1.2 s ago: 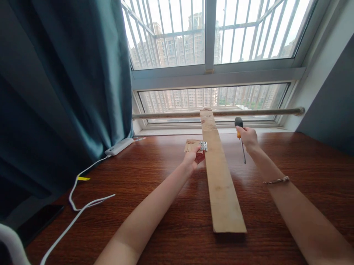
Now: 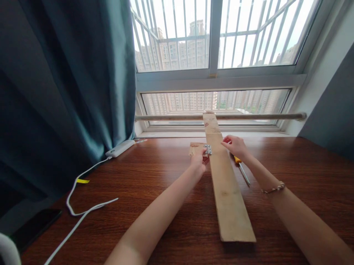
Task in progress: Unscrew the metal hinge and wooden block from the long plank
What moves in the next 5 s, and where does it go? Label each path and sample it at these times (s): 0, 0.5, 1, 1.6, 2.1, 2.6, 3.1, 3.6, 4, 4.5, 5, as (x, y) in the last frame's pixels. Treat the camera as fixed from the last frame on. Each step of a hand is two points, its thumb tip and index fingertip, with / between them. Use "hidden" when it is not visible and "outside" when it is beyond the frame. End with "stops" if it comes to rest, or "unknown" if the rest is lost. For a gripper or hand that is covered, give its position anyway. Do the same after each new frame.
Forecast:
right hand: (221, 144)/(223, 144) (209, 147)/(211, 147) (207, 145)/(206, 146) stops

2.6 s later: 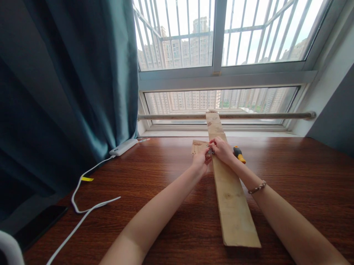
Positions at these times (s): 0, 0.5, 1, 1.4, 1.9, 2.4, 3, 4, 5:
small metal screw: hidden (208, 148) hidden hidden hidden (209, 149) (211, 140) hidden hidden
right hand: (211, 144)/(210, 144) (210, 147)/(207, 145) (208, 145)/(208, 144) (208, 145)/(208, 144) (209, 146)/(209, 145) (209, 145)/(209, 145) (213, 136)/(214, 138) (210, 152)/(208, 149) (210, 152)/(209, 151)

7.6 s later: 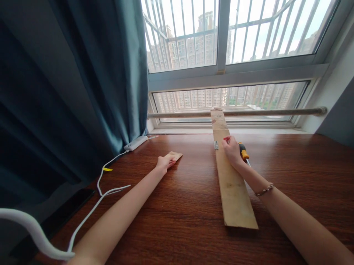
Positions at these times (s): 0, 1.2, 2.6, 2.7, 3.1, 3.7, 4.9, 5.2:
black and yellow screwdriver: (244, 155) (244, 155) (246, 156) (246, 156) (260, 123) (251, 120) (242, 123) (241, 124)
small wooden block: (174, 157) (164, 159) (166, 157) stops
left hand: (175, 157)/(173, 157) (174, 164)/(173, 161) (172, 164)/(174, 161) (175, 164)/(176, 161) (206, 142)/(209, 148) (215, 145)/(216, 146) stops
right hand: (224, 141)/(224, 140) (177, 162)/(176, 160) unknown

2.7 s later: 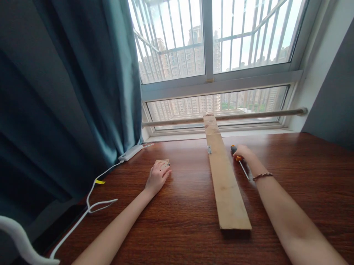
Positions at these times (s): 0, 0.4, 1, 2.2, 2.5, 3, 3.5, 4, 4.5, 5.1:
black and yellow screwdriver: (239, 158) (247, 126) (238, 123) (229, 127) (226, 128) (225, 129) (220, 129) (221, 127) (243, 133) (241, 156)
left hand: (170, 171)/(172, 168) (200, 147)/(203, 152) (209, 150)/(210, 150) stops
right hand: (232, 151)/(236, 150) (241, 125)/(244, 127) (232, 120)/(236, 123) (226, 124)/(231, 126) (223, 126)/(228, 128) (221, 127)/(226, 129) (218, 135)/(222, 132) (217, 125)/(225, 129) (240, 129)/(246, 130) (238, 153)/(242, 151)

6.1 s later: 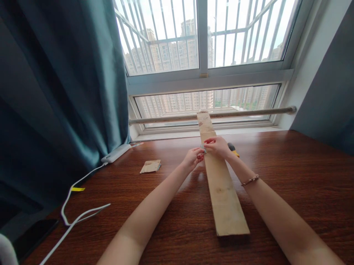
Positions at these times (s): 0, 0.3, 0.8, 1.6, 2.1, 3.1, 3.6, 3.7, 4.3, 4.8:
metal hinge: (204, 150) (204, 150) (204, 149) (203, 151) (204, 150) (149, 161) (150, 166) (150, 166) (149, 170) (149, 170)
small metal screw: (205, 148) (204, 148) (205, 146) (205, 150) (207, 145) (207, 144) (208, 145) (208, 146) (183, 165) (179, 178)
left hand: (206, 151)/(205, 150) (206, 151)/(204, 150) (206, 151)/(205, 150) (206, 151)/(204, 151) (207, 150)/(205, 150) (154, 162)/(148, 162) (152, 166)/(149, 165) (151, 167)/(148, 166) (182, 167)/(184, 167) (184, 181)/(182, 179)
right hand: (205, 144)/(205, 143) (204, 145)/(205, 145) (206, 143)/(208, 143) (205, 152)/(205, 151) (207, 146)/(207, 147) (208, 143)/(208, 142) (208, 144)/(208, 142) (208, 144)/(209, 142) (182, 164)/(183, 163) (178, 180)/(179, 177)

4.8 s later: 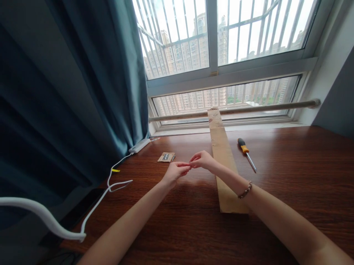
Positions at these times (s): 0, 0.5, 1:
left hand: (193, 167)/(192, 166) (176, 160)/(177, 161) (176, 158)/(174, 160)
right hand: (189, 166)/(189, 164) (192, 160)/(192, 157) (192, 158)/(192, 157)

